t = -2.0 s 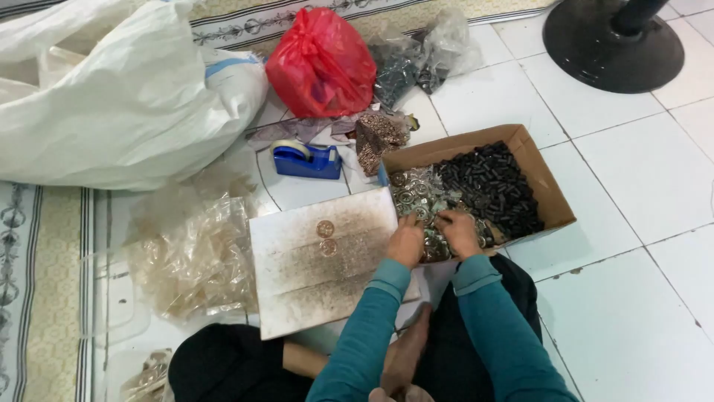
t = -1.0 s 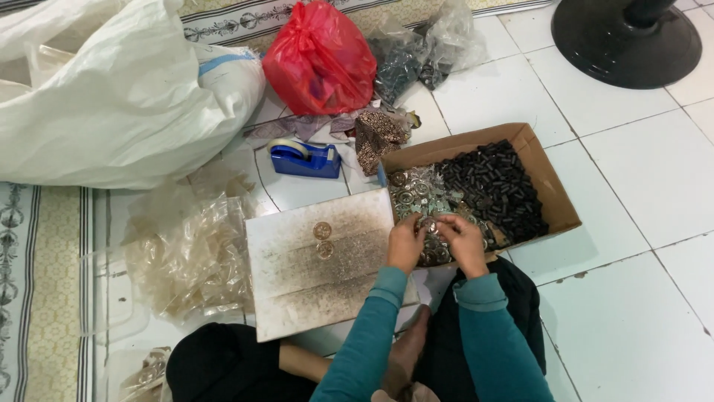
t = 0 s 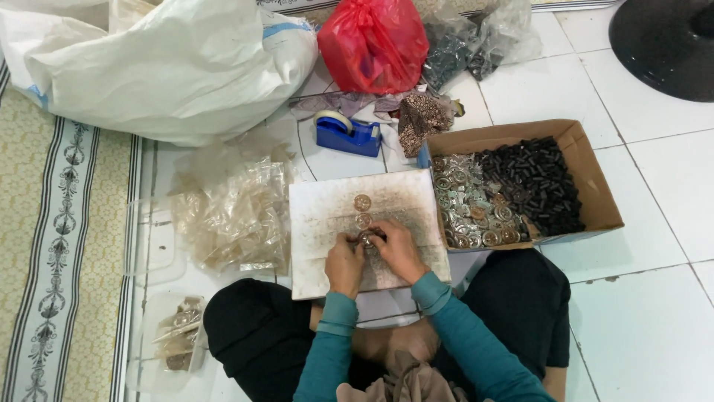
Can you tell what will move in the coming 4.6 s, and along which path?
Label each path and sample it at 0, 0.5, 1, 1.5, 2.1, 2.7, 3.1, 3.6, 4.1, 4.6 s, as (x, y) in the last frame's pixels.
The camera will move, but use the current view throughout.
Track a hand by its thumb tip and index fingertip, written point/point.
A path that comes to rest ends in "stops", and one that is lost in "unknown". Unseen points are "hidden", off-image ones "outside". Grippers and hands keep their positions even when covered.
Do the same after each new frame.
silver round metal ornament: hidden hidden hidden hidden (372, 250) (381, 237) (367, 255) stops
silver round metal ornament: hidden hidden hidden hidden hidden hidden hidden hidden (457, 218) (396, 248)
left hand: (362, 247)/(353, 243) (447, 226)/(457, 212) (454, 216)/(451, 218) (456, 212)/(458, 211) (366, 252)/(361, 252) (383, 239)/(379, 233) (447, 222)/(449, 226) (442, 221)/(444, 226) (444, 220)/(450, 212) (370, 248)/(377, 237)
right hand: (371, 237)/(369, 227) (471, 205)/(469, 201) (467, 221)/(458, 212) (466, 215)/(461, 207) (374, 250)/(372, 242) (393, 233)/(395, 227) (462, 229)/(456, 217) (462, 226)/(456, 224) (461, 223)/(459, 215) (399, 243)/(397, 228)

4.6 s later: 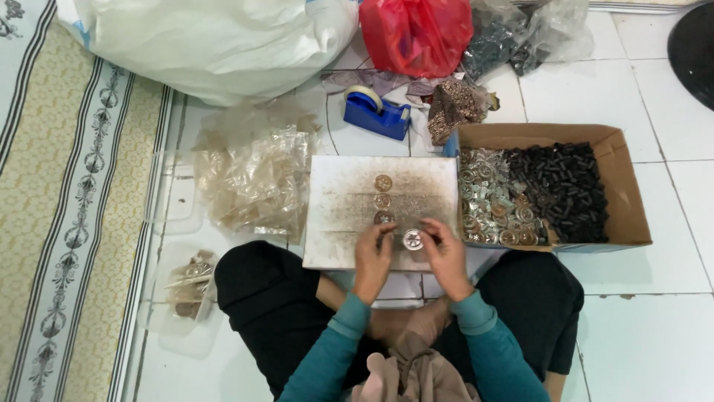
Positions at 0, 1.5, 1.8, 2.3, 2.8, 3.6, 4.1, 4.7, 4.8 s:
silver round metal ornament: (413, 239) (386, 257) stops
silver round metal ornament: hidden hidden hidden (501, 207) (503, 200) (401, 185) stops
left hand: (389, 235)/(397, 225) (470, 225)/(471, 224) (467, 215)/(463, 204) (484, 218)/(488, 207) (487, 215)/(488, 200) (379, 197)/(386, 180) (385, 204)/(389, 185) (478, 203)/(474, 193) (474, 204)/(469, 199)
right hand: (418, 234)/(418, 219) (504, 211)/(505, 204) (497, 214)/(497, 206) (516, 204)/(509, 204) (511, 204)/(505, 204) (407, 183)/(410, 184) (416, 184)/(419, 178) (466, 201)/(473, 196) (467, 208)/(467, 198)

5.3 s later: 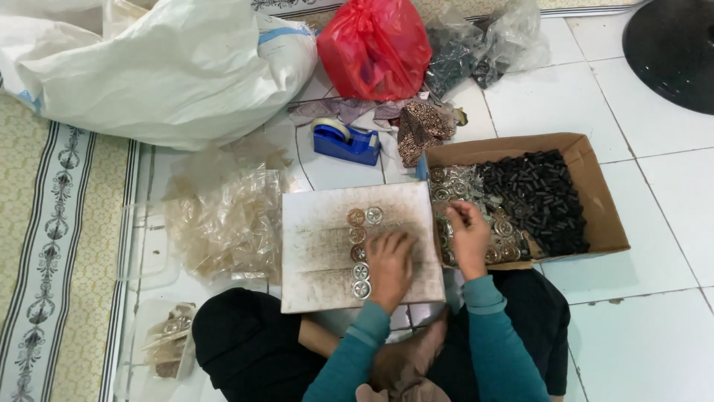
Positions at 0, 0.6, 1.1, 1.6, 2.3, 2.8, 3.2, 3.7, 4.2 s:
pale gold round metal ornament: (443, 209) (371, 235) stops
silver-gold round metal ornament: hidden hidden hidden hidden hidden hidden (460, 224) (456, 225) (378, 249)
left hand: (409, 254)/(417, 240) (366, 248)/(367, 238) (453, 230)/(454, 231) (450, 228)/(446, 224) (447, 233)/(444, 228) (445, 229)/(448, 228) (453, 224)/(460, 219) (454, 230)/(455, 227) (359, 255)/(364, 241)
right hand: (449, 210)/(450, 203) (377, 231)/(380, 220) (465, 221)/(462, 214) (456, 233)/(454, 224) (462, 236)/(457, 229) (464, 223)/(465, 217) (465, 221)/(465, 216) (459, 229)/(461, 223) (382, 248)/(381, 238)

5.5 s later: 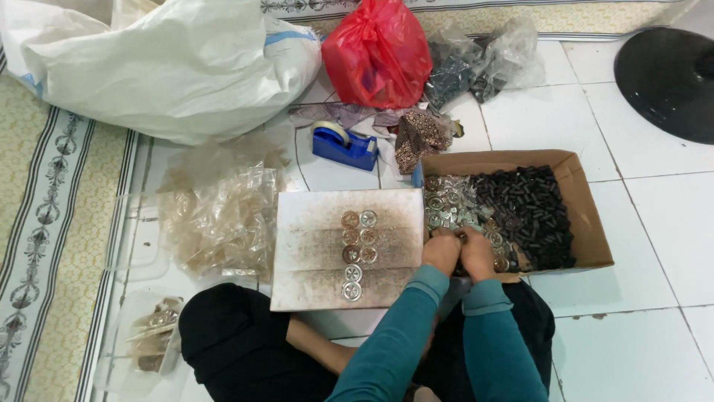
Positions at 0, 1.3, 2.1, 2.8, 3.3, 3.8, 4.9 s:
silver round metal ornament: hidden (418, 258) (370, 270) (369, 278) stops
silver round metal ornament: hidden hidden hidden hidden hidden (376, 289) (362, 298)
left hand: (446, 241)/(445, 239) (418, 263)/(413, 254) (365, 281)/(366, 272) (447, 254)/(446, 264) (451, 254)/(453, 259) (340, 283)/(350, 271) (213, 271)/(214, 259)
right hand: (457, 239)/(456, 233) (424, 254)/(425, 247) (373, 264)/(376, 257) (470, 259)/(463, 256) (469, 257)/(465, 255) (374, 286)/(375, 274) (257, 256)/(247, 243)

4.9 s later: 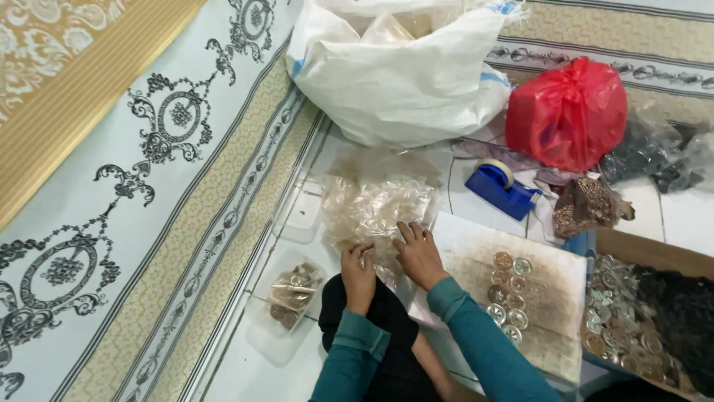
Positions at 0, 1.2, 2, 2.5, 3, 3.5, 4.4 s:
silver round metal ornament: (522, 266) (522, 266) (522, 266) (521, 275) (520, 273) (496, 262) hidden
small clear plastic bag: (383, 248) (407, 337) (462, 320) (467, 293) (487, 275) (483, 272) (476, 266)
left hand: (369, 257)/(374, 247) (383, 331)/(410, 297) (477, 317)/(467, 297) (454, 282)/(454, 277) (476, 262)/(472, 262) (477, 259)/(485, 246) (454, 253)/(473, 243)
right hand: (399, 256)/(396, 242) (449, 313)/(426, 310) (456, 313)/(456, 314) (511, 278)/(513, 273) (514, 275)/(521, 267) (497, 266)/(499, 258) (496, 273)/(503, 261)

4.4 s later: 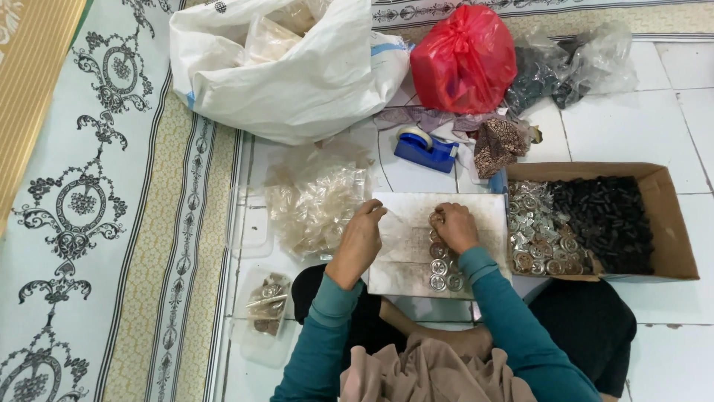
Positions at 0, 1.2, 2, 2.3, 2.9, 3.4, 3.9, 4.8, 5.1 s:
copper-colored round metal ornament: (436, 219) (430, 205) hidden hidden hidden hidden hidden hidden hidden
pale gold round metal ornament: (436, 236) (436, 236) (436, 234) (441, 219) hidden hidden hidden hidden hidden
dark bronze round metal ornament: (437, 251) (437, 251) (437, 251) (437, 251) hidden hidden hidden (452, 221) (414, 228)
pale gold round metal ornament: (449, 235) (449, 235) (449, 235) (449, 235) (449, 235) (455, 232) (415, 231) hidden hidden
small clear plastic bag: (395, 230) (405, 232) (404, 238) (409, 239) (425, 248) (425, 241) stops
left hand: (372, 225)/(387, 211) (389, 222)/(402, 210) (381, 230)/(394, 209) (388, 232)/(401, 212) (404, 250)/(422, 219) (403, 240)/(417, 214) (408, 227)/(413, 208) (405, 238)/(415, 209) (402, 232)/(408, 210)
right hand: (434, 222)/(438, 210) (433, 208)/(440, 198) (435, 240)/(441, 228) (442, 226)/(445, 219) (449, 220)/(453, 212) (451, 234)/(456, 227) (426, 224)/(430, 212) (454, 225)/(458, 218) (425, 226)/(427, 212)

